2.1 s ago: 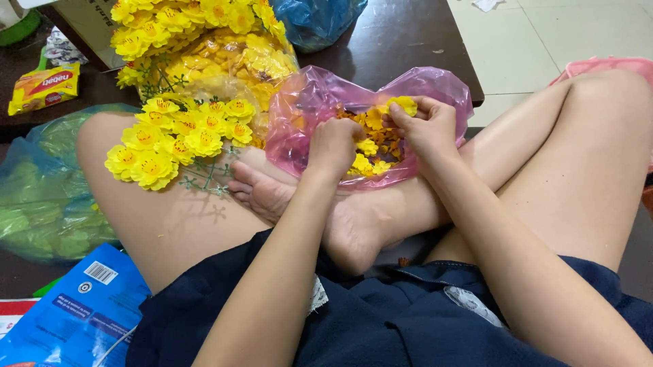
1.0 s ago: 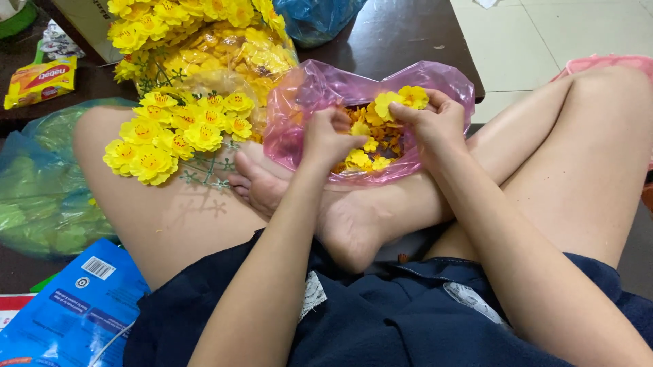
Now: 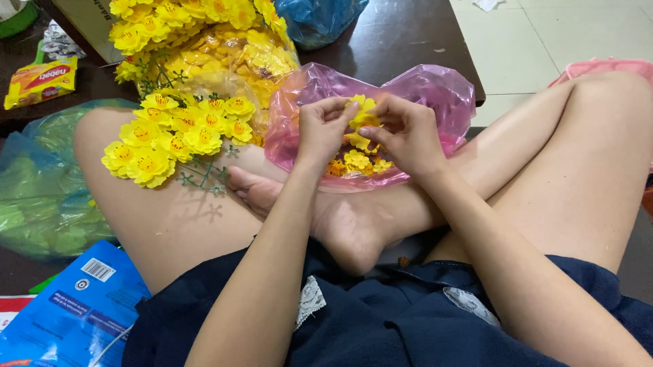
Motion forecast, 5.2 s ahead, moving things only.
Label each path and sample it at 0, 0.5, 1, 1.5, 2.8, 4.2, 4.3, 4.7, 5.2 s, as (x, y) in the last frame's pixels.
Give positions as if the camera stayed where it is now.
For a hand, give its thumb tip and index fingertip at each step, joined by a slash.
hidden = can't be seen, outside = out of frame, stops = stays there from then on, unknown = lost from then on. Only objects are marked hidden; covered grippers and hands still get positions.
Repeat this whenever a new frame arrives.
yellow artificial flower sprig: (175, 137) (175, 137) (175, 137) (175, 137) (175, 137) (175, 137) (175, 137) (188, 123) (189, 122)
yellow fabric blossom: (362, 110) (370, 113) (372, 119) (370, 126) (370, 118) (381, 116) (391, 111) stops
left hand: (354, 103)/(351, 101) (365, 107)/(362, 103) (364, 118)/(366, 112) (364, 126)/(369, 120) (348, 92)/(364, 112) (340, 117)/(333, 120) (289, 114)/(282, 123) (226, 151)/(202, 135) (225, 145)/(210, 130)
right hand: (366, 131)/(371, 115) (364, 130)/(372, 115) (364, 136)/(375, 124) (367, 139)/(375, 128) (365, 123)/(378, 114) (376, 119)/(384, 112) (380, 118)/(390, 108) (381, 114)/(388, 108) (383, 111)/(388, 106)

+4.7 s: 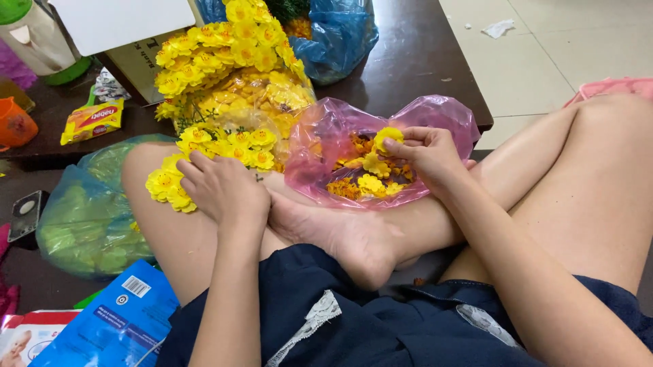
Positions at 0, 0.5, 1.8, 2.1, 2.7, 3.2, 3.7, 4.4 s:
yellow artificial flower sprig: (209, 158) (211, 157) (337, 107) (345, 106) (352, 101) (347, 107) (224, 67) (235, 104)
yellow fabric blossom: (389, 140) (389, 139) (352, 155) (356, 153) (374, 141) hidden hidden hidden
left hand: (243, 181)/(221, 167) (242, 175)/(229, 162) (341, 152)/(334, 132) (348, 154)/(340, 129) (359, 156)/(354, 128) (351, 163)/(348, 134) (248, 118)/(245, 93) (351, 185)/(360, 165)
right hand: (383, 142)/(389, 136) (385, 139)/(390, 134) (355, 163)/(360, 151) (357, 164)/(363, 149) (368, 157)/(380, 148) (360, 157)/(382, 135) (420, 125)/(427, 123) (427, 160)/(422, 149)

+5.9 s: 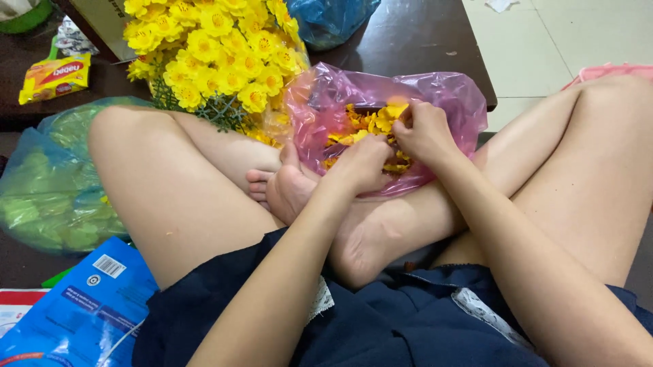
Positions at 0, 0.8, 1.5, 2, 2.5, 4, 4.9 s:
yellow fabric blossom: hidden hidden (365, 140) (370, 142) (378, 141) (368, 129) (375, 130)
left hand: (385, 178)/(385, 167) (376, 147)/(360, 134) (362, 136)/(352, 129) (360, 133)/(355, 131) (382, 129)/(372, 128) (361, 124)/(362, 122) (371, 127)/(376, 123)
right hand: (398, 125)/(402, 125) (398, 127)/(396, 127) (387, 125)/(382, 119) (367, 162)/(368, 135) (384, 129)/(388, 135) (378, 134)/(380, 125) (375, 131)/(380, 109)

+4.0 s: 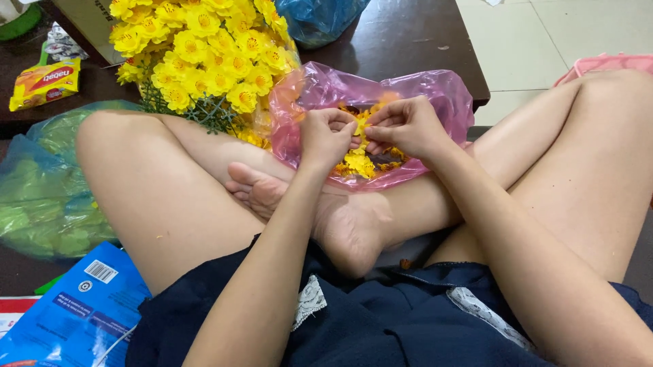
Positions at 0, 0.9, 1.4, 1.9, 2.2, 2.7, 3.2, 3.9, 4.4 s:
yellow fabric blossom: (360, 128) (367, 129) (387, 111) (393, 103) (386, 117) (382, 121) (401, 110) (397, 115) (358, 119)
left hand: (353, 123)/(354, 121) (363, 126)/(368, 122) (344, 156)/(355, 148) (356, 145)/(361, 125) (350, 140)/(352, 129) (363, 146)/(362, 140) (369, 149)/(370, 140) (376, 134)/(372, 129) (348, 114)/(347, 111)
right hand: (370, 133)/(372, 124) (367, 130)/(372, 108) (381, 118)/(391, 106) (391, 107)/(398, 101) (376, 132)/(385, 109) (373, 151)/(377, 114) (390, 129)/(401, 105) (393, 123)/(404, 111) (363, 136)/(363, 112)

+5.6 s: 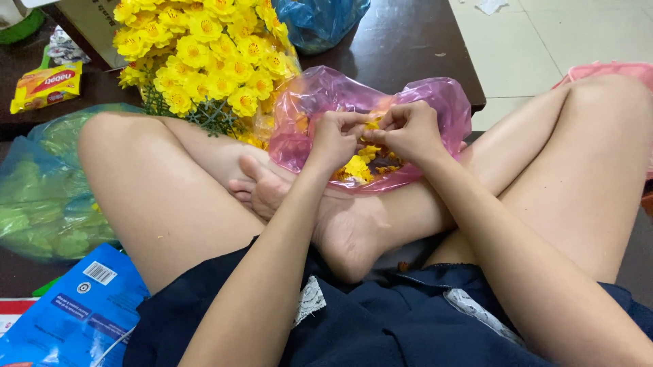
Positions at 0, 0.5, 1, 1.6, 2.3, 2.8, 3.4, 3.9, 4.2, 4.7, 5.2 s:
yellow fabric blossom: (369, 124) (372, 122) (386, 116) (362, 122) (366, 122) (369, 121) (371, 116) (377, 121) stops
right hand: (379, 135)/(381, 131) (370, 136)/(375, 109) (387, 121)/(393, 106) (365, 134)/(369, 112) (371, 128)/(372, 117) (375, 125)/(377, 118) (375, 127)/(382, 119) (383, 128)/(384, 125) (381, 128)/(386, 125) (375, 124)/(379, 117) (380, 128)/(386, 121)

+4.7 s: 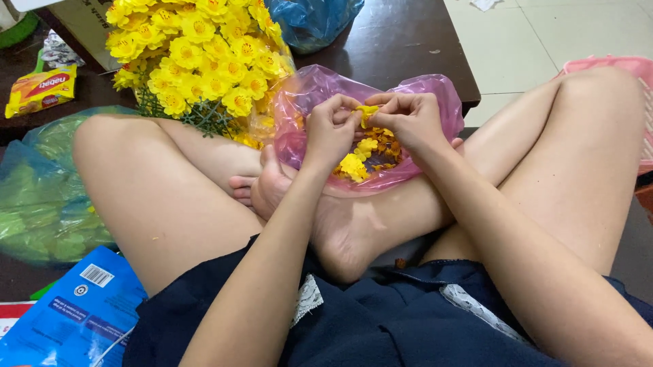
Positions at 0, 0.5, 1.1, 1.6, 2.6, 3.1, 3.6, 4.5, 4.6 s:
yellow fabric blossom: (367, 114) (369, 116) (362, 112) (364, 117) (407, 98) (408, 97) (400, 105) (388, 122) (390, 120)
yellow fabric petal piece: hidden hidden hidden hidden hidden hidden (355, 129) (332, 144) (329, 143)
left hand: (358, 116)/(361, 107) (358, 119)/(364, 112) (349, 113)/(346, 103) (353, 119)/(350, 108) (331, 121)/(339, 109) (365, 134)/(353, 120) (346, 125)/(340, 116) (326, 115)/(329, 124) (323, 108)/(328, 127)
right hand: (367, 121)/(371, 114) (373, 125)/(379, 119) (379, 93)/(381, 95) (373, 111)/(373, 107) (401, 94)/(409, 75) (408, 93)/(409, 85) (406, 91)/(404, 90) (379, 119)/(381, 115) (376, 121)/(381, 117)

